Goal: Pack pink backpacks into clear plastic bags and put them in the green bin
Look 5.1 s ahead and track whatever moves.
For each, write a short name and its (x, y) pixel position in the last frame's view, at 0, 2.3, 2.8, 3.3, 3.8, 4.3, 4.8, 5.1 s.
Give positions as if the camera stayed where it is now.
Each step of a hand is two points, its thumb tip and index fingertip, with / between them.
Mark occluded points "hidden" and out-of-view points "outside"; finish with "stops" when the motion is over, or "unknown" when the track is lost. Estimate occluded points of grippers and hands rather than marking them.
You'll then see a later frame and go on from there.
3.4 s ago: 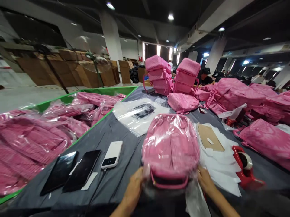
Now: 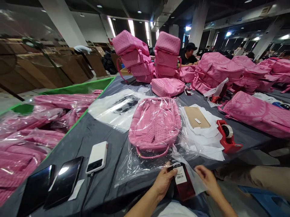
clear plastic bag: (153, 137) (154, 136) (160, 134) (159, 135) (159, 140) (158, 143) (158, 143) (164, 143)
hang tag in white tissue wrapper: (185, 180) (189, 186) (188, 157) (188, 140) (183, 136) (183, 136) (183, 136) hidden
left hand: (180, 169)/(179, 162) (180, 181)/(186, 184) unknown
right hand: (193, 166)/(191, 168) (193, 158)/(188, 149) (198, 139)/(191, 134) (204, 158)/(202, 158) (206, 163)/(213, 172) (210, 168)/(216, 176) (219, 167)/(219, 166) (202, 156)/(205, 161)

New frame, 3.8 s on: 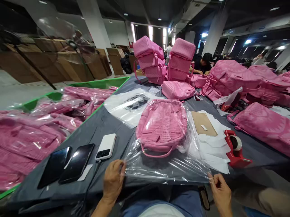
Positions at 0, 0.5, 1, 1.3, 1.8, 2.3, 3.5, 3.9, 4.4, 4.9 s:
clear plastic bag: (163, 141) (161, 144) (161, 143) (167, 145) (166, 143) (163, 142) (164, 134) (165, 133) (162, 135) (162, 135)
left hand: (124, 163)/(124, 161) (117, 180)/(115, 182) (109, 194)/(107, 192) (128, 165)/(127, 174) (118, 163)/(119, 166) (118, 173)/(119, 169) (155, 155)/(153, 157) (158, 147)/(155, 153) (159, 148)/(152, 153) (161, 147)/(152, 151)
right hand: (208, 173)/(215, 185) (212, 179)/(218, 190) (222, 181)/(222, 180) (204, 166)/(207, 172) (205, 162)/(207, 164) (210, 172)/(213, 170) (206, 150)/(206, 150) (204, 146)/(205, 150) (249, 155)/(249, 159) (250, 164)/(254, 170)

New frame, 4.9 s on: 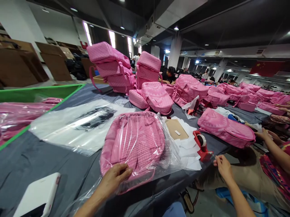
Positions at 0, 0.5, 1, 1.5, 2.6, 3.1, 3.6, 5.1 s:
clear plastic bag: (136, 152) (135, 151) (134, 150) (134, 149) (139, 149) (142, 149) (139, 150) (142, 149)
left hand: (136, 167)/(125, 177) (133, 166)/(125, 177) (131, 167)/(127, 176) (132, 167)/(127, 176) (118, 173)/(117, 174) (121, 171)/(115, 173) (118, 173)/(112, 175) (106, 152)/(107, 155)
right hand: (212, 154)/(215, 157) (194, 154)/(196, 162) (150, 164)/(153, 164) (147, 164)/(152, 159) unknown

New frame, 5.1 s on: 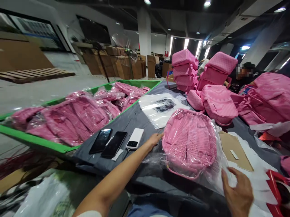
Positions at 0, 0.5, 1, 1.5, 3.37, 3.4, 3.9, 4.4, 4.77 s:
pink backpack: (189, 142) (196, 131) (149, 113) (117, 100) stops
clear plastic bag: (191, 148) (198, 133) (153, 115) (116, 100) stops
pink backpack: (219, 104) (219, 104) (219, 104) (219, 104) (180, 156) (180, 157) (180, 151) (180, 145) (180, 144)
left hand: (167, 133)/(165, 136) (183, 146)/(181, 132) (94, 94)/(87, 80) (161, 146)/(165, 141) (159, 141)/(158, 135) (157, 142)/(157, 136) (168, 112)/(164, 112) (166, 119)/(168, 118) (164, 112)/(163, 112)

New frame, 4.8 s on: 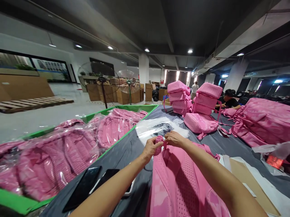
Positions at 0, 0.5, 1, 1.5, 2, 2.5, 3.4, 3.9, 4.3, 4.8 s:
pink backpack: (186, 184) (188, 186) (189, 184) (191, 171) (194, 185) (194, 186) (190, 205) (188, 193) (190, 189) (188, 179)
left hand: (165, 142)/(163, 142) (175, 137)/(172, 141) (180, 141)/(178, 140) (203, 153)/(210, 149) (204, 183)/(203, 185) outside (176, 164)/(180, 161) (190, 162)/(187, 154) (196, 174)/(186, 159) (195, 177)/(195, 167)
right hand: (166, 143)/(167, 144) (176, 176)/(172, 172) (213, 197)/(207, 193) (208, 147)/(211, 152) (220, 143)/(221, 151) (201, 149)/(202, 147) (203, 171)/(198, 164) (195, 156)/(194, 154) (201, 152)/(197, 151) (203, 157)/(198, 151)

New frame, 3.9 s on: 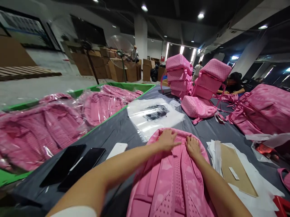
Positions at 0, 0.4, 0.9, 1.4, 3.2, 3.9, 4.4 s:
pink backpack: (172, 178) (175, 173) (175, 168) (172, 165) (171, 155) (172, 171) (171, 166)
left hand: (179, 146)/(178, 138) (184, 158)/(176, 142) (182, 160)/(184, 151) (183, 158)/(183, 152) (173, 147)/(173, 136) (172, 141)/(175, 139) (174, 194)/(171, 194)
right hand: (186, 140)/(186, 138) (192, 137)/(189, 136) (194, 141)/(190, 135) (171, 133)/(167, 130) (160, 129)/(160, 126) (172, 168)/(170, 160) (179, 160)/(174, 154)

